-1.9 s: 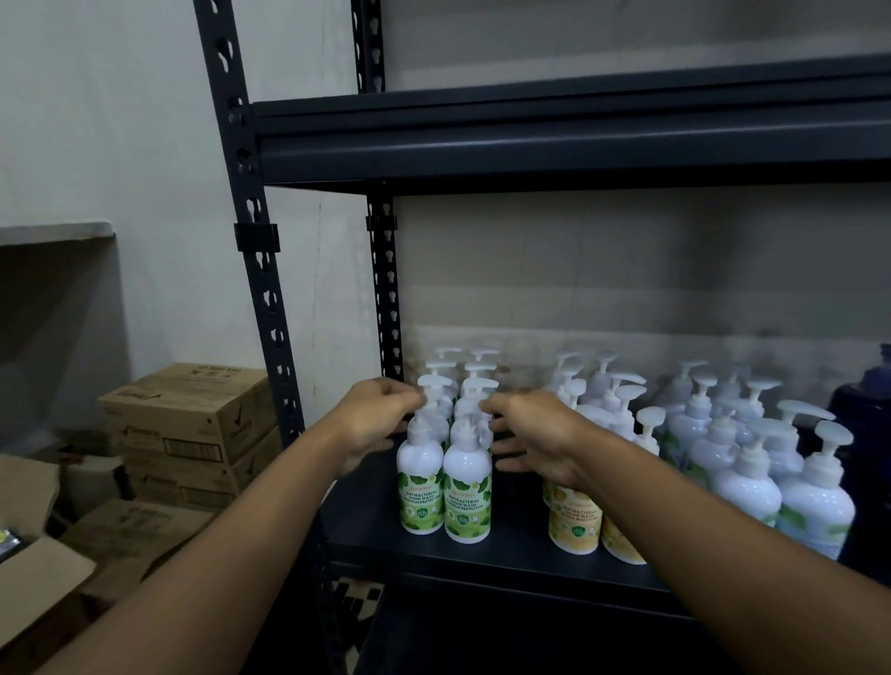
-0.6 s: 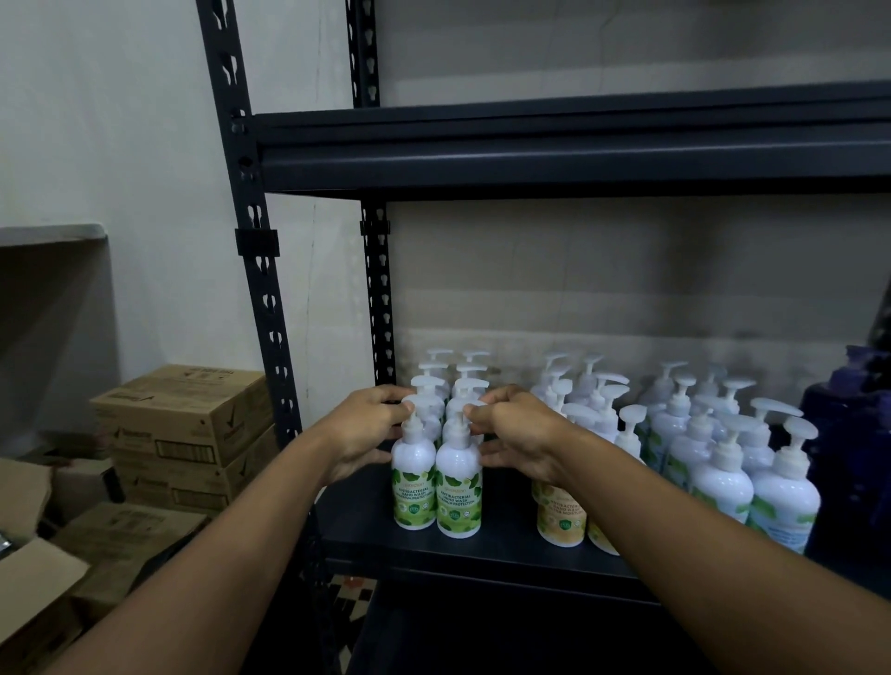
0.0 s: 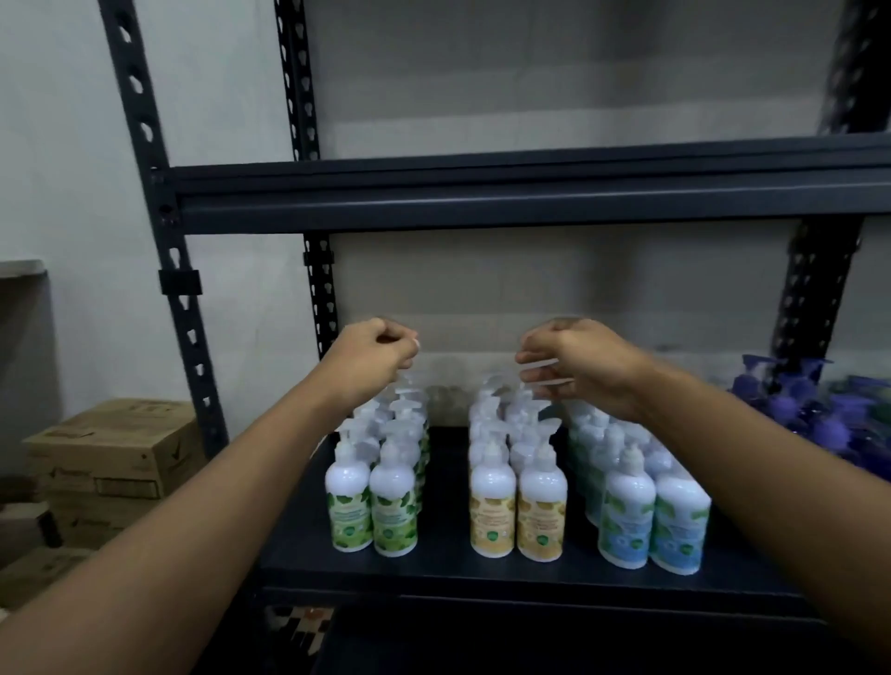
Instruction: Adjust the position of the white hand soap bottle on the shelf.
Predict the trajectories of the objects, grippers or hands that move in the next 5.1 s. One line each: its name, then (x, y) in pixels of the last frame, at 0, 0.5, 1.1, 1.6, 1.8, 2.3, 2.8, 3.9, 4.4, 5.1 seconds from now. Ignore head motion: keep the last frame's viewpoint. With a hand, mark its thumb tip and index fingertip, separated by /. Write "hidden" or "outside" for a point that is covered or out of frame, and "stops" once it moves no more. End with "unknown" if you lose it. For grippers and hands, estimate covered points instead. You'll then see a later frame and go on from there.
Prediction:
left hand: (411, 341)/(417, 341) (488, 355)/(481, 356) (486, 381)/(490, 375) (483, 380)/(495, 373) (482, 381)/(495, 373) (479, 370)/(480, 375) (499, 389)/(494, 390) (487, 394)/(500, 388) (488, 392)/(500, 384) (500, 404)/(489, 408)
right hand: (523, 345)/(518, 349) (543, 353)/(541, 357) (536, 378)/(524, 377) (535, 385)/(528, 389) (534, 385)/(527, 390) (539, 373)/(537, 379) (545, 398)/(536, 399) (546, 400)/(528, 397) (547, 399)/(534, 401) (549, 412)/(536, 411)

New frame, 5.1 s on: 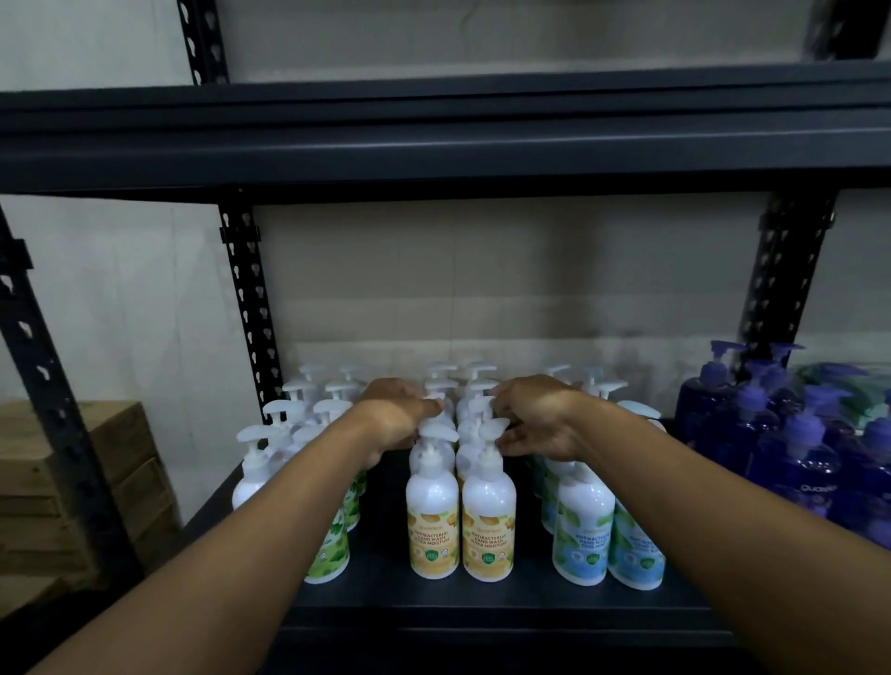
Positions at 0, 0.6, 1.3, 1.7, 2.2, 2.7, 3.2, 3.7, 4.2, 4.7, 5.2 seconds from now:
white pump bottle with yellow label: (433, 519) (433, 519) (433, 519) (433, 519) (433, 519) (434, 520) (433, 520) (433, 520) (452, 538) stops
left hand: (442, 402)/(432, 407) (430, 410)/(441, 405) (429, 414)/(432, 406) (426, 415)/(432, 407) (427, 407)/(432, 397) (430, 431)/(438, 414) (437, 430)/(436, 420) (436, 434)/(437, 419) (437, 429)/(421, 409) (565, 339)/(553, 341) (568, 371)/(564, 371)
right hand: (499, 410)/(486, 408) (490, 414)/(483, 416) (500, 411)/(490, 413) (498, 412)/(486, 417) (496, 402)/(492, 414) (508, 439)/(494, 433) (495, 442)/(493, 444) (497, 442)/(499, 432) (508, 446)/(502, 415) (650, 322)/(643, 328) (586, 370)/(598, 379)

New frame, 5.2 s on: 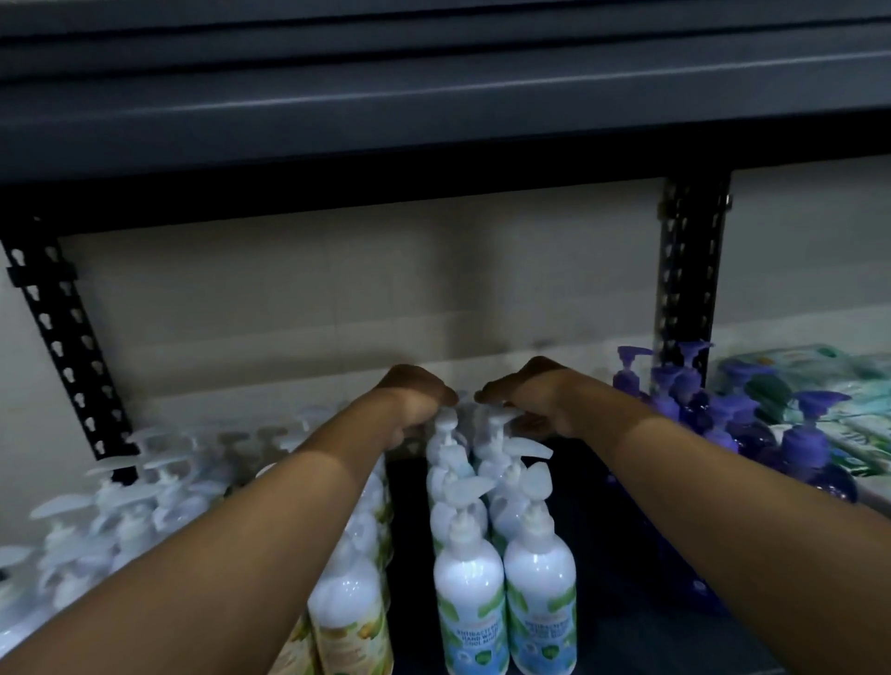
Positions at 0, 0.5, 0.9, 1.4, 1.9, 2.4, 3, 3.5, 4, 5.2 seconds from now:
left hand: (457, 402)/(451, 404) (446, 407)/(451, 404) (445, 408)/(450, 399) (446, 408)/(451, 403) (443, 364)/(441, 379) (473, 424)/(458, 441) (448, 432)/(460, 433) (453, 430)/(460, 427) (456, 425)/(451, 419) (466, 456)/(466, 470)
right hand: (476, 400)/(492, 409) (492, 403)/(493, 405) (511, 399)/(489, 391) (519, 400)/(501, 398) (521, 358)/(522, 376) (521, 425)/(505, 419) (519, 434)/(510, 424) (522, 432)/(514, 423) (517, 431)/(516, 417) (542, 455)/(526, 449)

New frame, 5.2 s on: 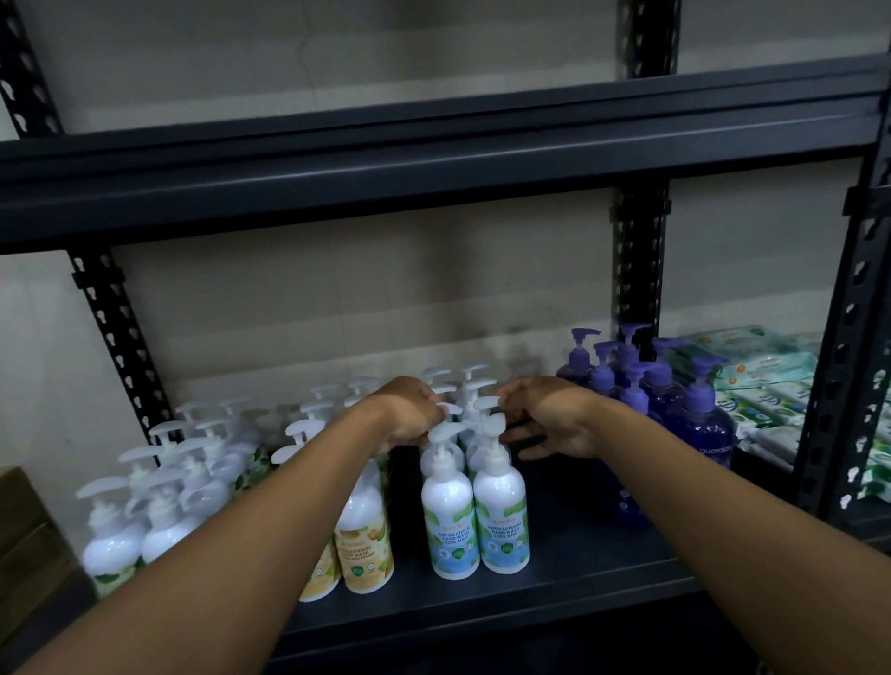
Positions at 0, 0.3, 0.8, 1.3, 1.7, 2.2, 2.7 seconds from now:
left hand: (445, 412)/(445, 422) (450, 409)/(444, 420) (448, 405)/(444, 420) (444, 432)/(436, 424) stops
right hand: (503, 409)/(490, 405) (508, 406)/(495, 403) (506, 405)/(495, 400) (515, 423)/(496, 420) (501, 424)/(488, 416) (499, 431)/(505, 426) (500, 434)/(508, 424)

